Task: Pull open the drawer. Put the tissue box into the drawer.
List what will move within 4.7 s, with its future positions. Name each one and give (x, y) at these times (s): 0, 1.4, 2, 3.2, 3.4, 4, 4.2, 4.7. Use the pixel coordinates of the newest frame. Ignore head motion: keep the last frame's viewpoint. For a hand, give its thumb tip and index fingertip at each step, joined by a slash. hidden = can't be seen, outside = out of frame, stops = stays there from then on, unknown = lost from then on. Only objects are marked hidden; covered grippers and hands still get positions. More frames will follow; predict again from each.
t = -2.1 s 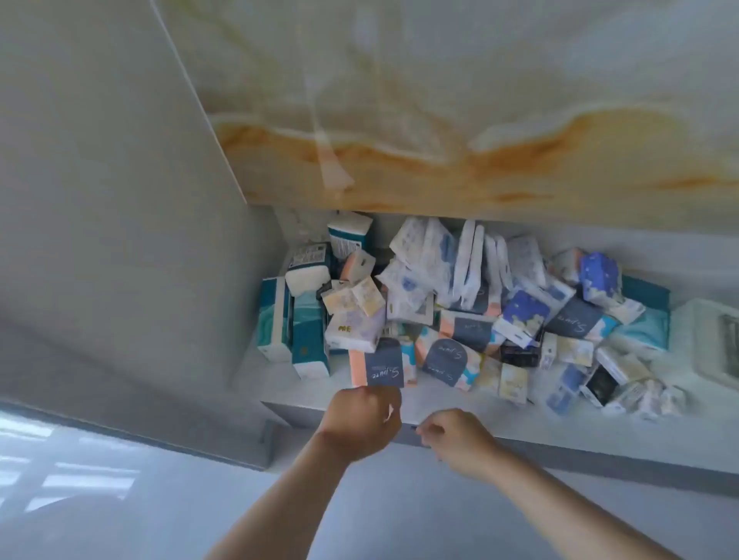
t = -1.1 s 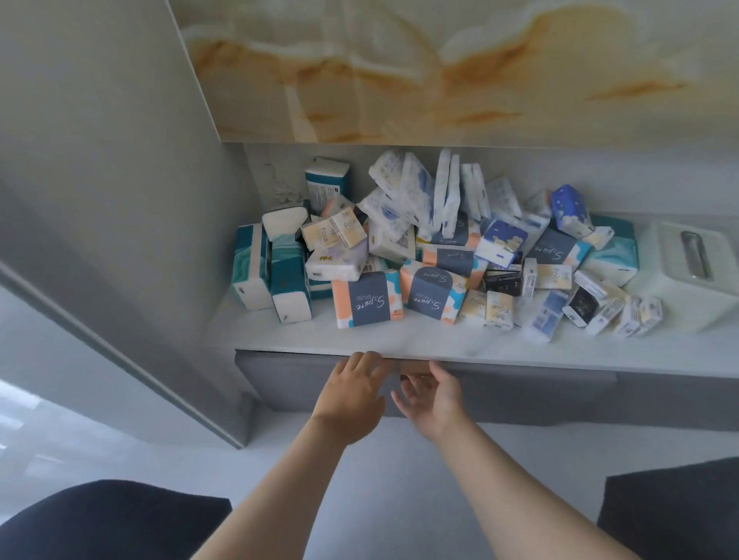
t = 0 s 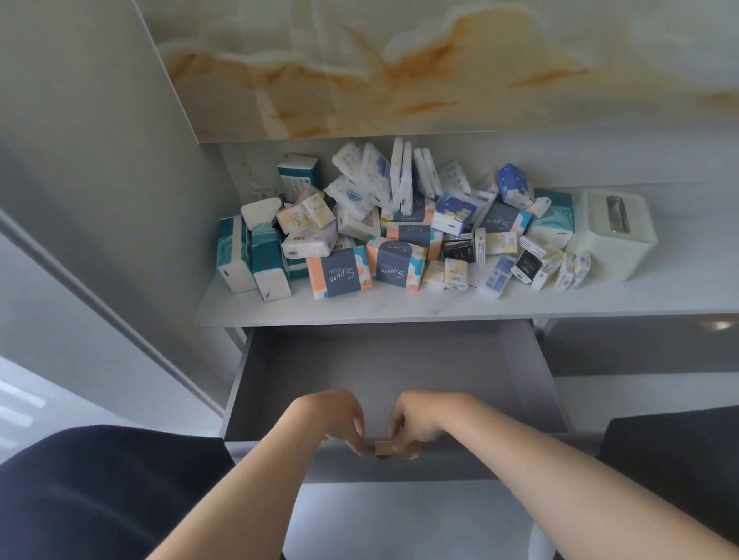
teal and white tissue pack: (269, 263) (264, 266) (284, 344) (275, 369) (275, 357) (256, 355) (253, 349) (253, 349)
left hand: (367, 451)/(361, 439) (256, 276)/(258, 283) (269, 323)/(279, 297) (273, 386)/(280, 335) (268, 372)/(269, 328) (258, 330)/(250, 328) (226, 258)/(224, 258) (229, 258)/(214, 244)
right hand: (393, 449)/(393, 439) (267, 295)/(268, 274) (266, 329)/(289, 307) (284, 397)/(284, 338) (273, 385)/(286, 340) (285, 374)/(281, 354) (275, 321)/(261, 327) (255, 265)/(229, 232)

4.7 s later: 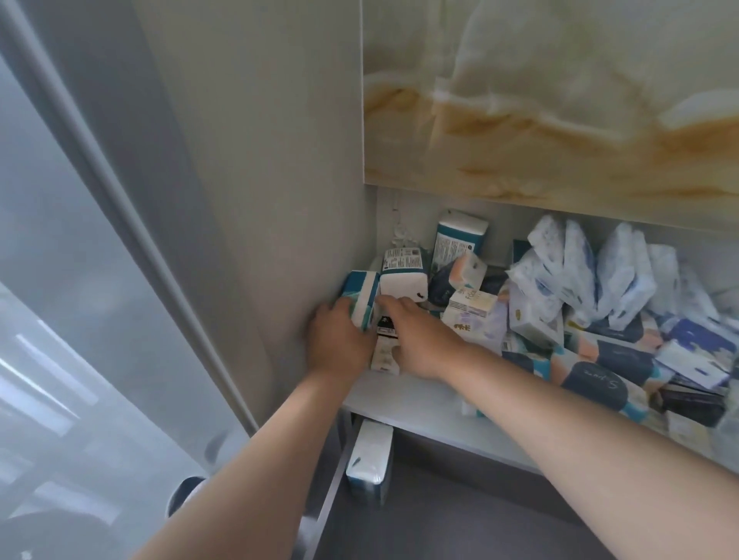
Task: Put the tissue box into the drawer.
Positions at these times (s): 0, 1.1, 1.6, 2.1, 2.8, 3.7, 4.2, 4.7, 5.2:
teal and white tissue pack: (359, 300) (429, 488) (412, 469) (409, 474) stops
teal and white tissue pack: (445, 351) (445, 351) (445, 351) (445, 351) (445, 351) (435, 303) (460, 341) (498, 544) (465, 505)
lavender tissue pack: (476, 322) (476, 322) (476, 322) (476, 322) (395, 313) (379, 331) stops
left hand: (369, 327)/(354, 303) (405, 482)/(400, 443) (401, 488)/(409, 454) (443, 356)/(439, 362) (383, 334)/(377, 315) (443, 304)/(418, 268) (461, 331)/(451, 299) (425, 474)/(443, 462) (441, 499)/(446, 456)
right hand: (398, 346)/(376, 296) (432, 538)/(438, 454) (408, 512)/(432, 479) (489, 421)/(480, 409) (443, 356)/(424, 323) (432, 331)/(439, 281) (443, 374)/(467, 288) outside/(494, 480) (475, 551)/(475, 465)

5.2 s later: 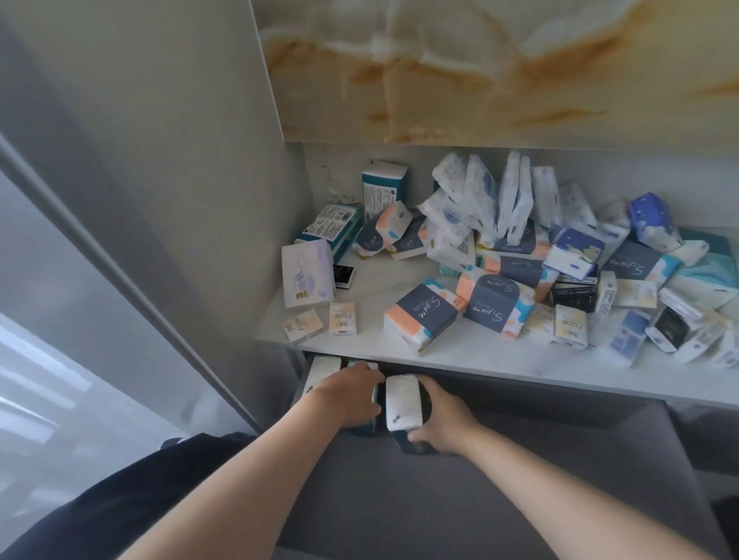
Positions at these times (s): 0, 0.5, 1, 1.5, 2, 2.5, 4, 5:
teal and white tissue pack: (406, 411) (392, 398) stops
teal and white tissue pack: (330, 230) (330, 230) (330, 230) (331, 225) (331, 221) (326, 229) (372, 323) (426, 403)
left hand: (379, 404)/(384, 373) (379, 411)/(390, 373) (373, 303)/(378, 293) (309, 248)/(312, 230) (316, 247)/(304, 224) (308, 250)/(303, 241) (390, 320)/(361, 276) (408, 437)/(429, 392)
right hand: (409, 438)/(410, 376) (390, 430)/(404, 394) (386, 320)/(381, 320) (345, 255)/(330, 236) (328, 252)/(325, 222) (335, 244)/(333, 215) (371, 377)/(381, 294) (427, 431)/(449, 402)

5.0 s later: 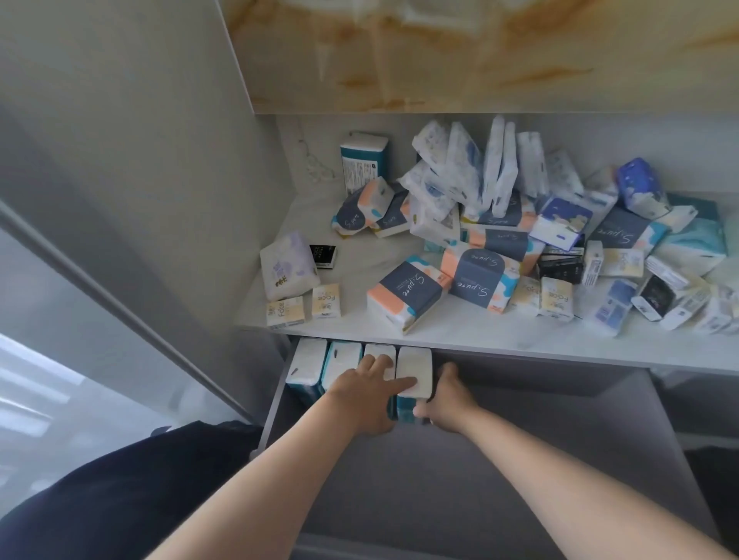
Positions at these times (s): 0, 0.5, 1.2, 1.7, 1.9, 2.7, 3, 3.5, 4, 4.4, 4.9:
teal and white tissue pack: (365, 160) (365, 160) (361, 160) (345, 168) (345, 164) (323, 378) (313, 427) (314, 413) (302, 411) stops
bunch of white and blue wipe packs: (473, 170) (473, 170) (473, 170) (473, 170) (473, 170) (473, 170) (473, 170) (473, 170) (473, 170) (473, 170) (456, 160)
left hand: (394, 415)/(415, 370) (413, 356)/(411, 341) (336, 176)/(328, 164) (338, 181)/(314, 135) (344, 177)/(329, 134) (303, 349)/(295, 329) (299, 414)/(282, 395) (295, 432)/(301, 389) (376, 352)/(373, 344) (500, 233)/(507, 200) (440, 212)/(444, 154)
right hand: (414, 409)/(435, 379) (439, 359)/(446, 365) (357, 183)/(369, 146) (358, 171)/(353, 150) (357, 171)/(349, 140) (292, 412)/(324, 327) (299, 474)/(305, 387) (305, 445)/(317, 418) (395, 362)/(380, 360) (539, 250)/(532, 217) (476, 192)/(467, 158)

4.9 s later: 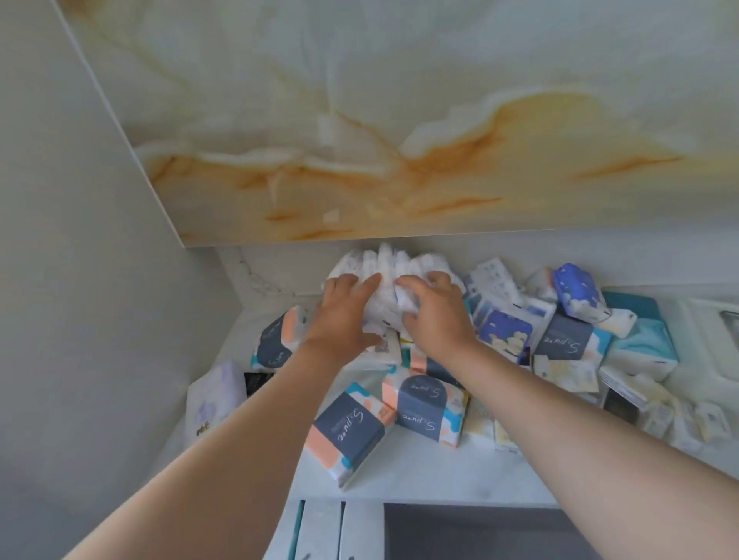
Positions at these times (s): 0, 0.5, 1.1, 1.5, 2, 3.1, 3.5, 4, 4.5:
teal and white tissue pack: hidden hidden (369, 278) (361, 288) (355, 273) (306, 290) (257, 318) outside outside
teal and white tissue pack: hidden hidden hidden (394, 340) (394, 340) (372, 317) (355, 288) outside outside
bunch of white and blue wipe packs: (389, 281) (298, 310) (268, 312) (255, 331) stops
left hand: (377, 336)/(375, 277) (269, 332)/(266, 312) (339, 292)/(343, 269) (336, 305)/(323, 306) (355, 298)/(329, 240) (316, 315)/(294, 261) (267, 352)/(227, 274) outside/(235, 499) outside
right hand: (411, 314)/(399, 280) (318, 350)/(293, 326) (369, 322)/(346, 293) (382, 306)/(395, 258) (384, 287)/(389, 251) (370, 330)/(359, 279) (359, 324)/(361, 232) outside/(267, 451) outside

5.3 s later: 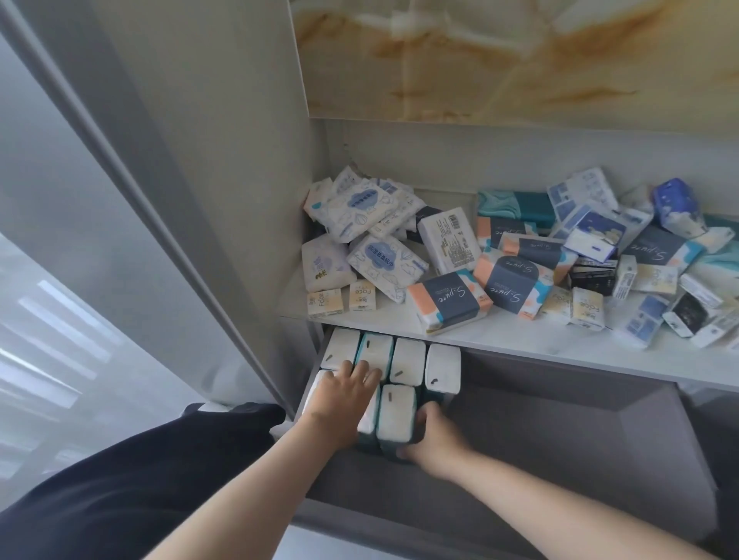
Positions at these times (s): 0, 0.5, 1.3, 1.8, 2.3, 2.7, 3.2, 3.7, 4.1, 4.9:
teal and white tissue pack: (396, 418) (399, 418) (449, 408) hidden hidden hidden hidden hidden hidden hidden
teal and white tissue pack: (719, 246) (719, 246) (719, 246) (719, 246) (726, 245) (716, 245) (718, 191) (523, 173) (454, 187) (432, 177)
teal and white tissue pack: (515, 208) (515, 208) (515, 208) (515, 208) (515, 208) (515, 208) (515, 208) (515, 208) (482, 208) (472, 192)
left hand: (356, 425)/(372, 369) (381, 433)/(390, 368) (613, 221)/(613, 213) (668, 226)/(680, 221) (636, 240)/(626, 248) (674, 256)/(689, 232) outside (541, 181)/(522, 137) (453, 208)/(432, 174) (428, 199)/(410, 156)
right hand: (396, 451)/(417, 424) (403, 456)/(408, 426) (669, 251)/(650, 242) (708, 256)/(713, 246) (688, 263)/(733, 222) (702, 266)/(726, 207) outside (573, 157)/(565, 155) (495, 210)/(489, 191) (473, 208)/(477, 164)

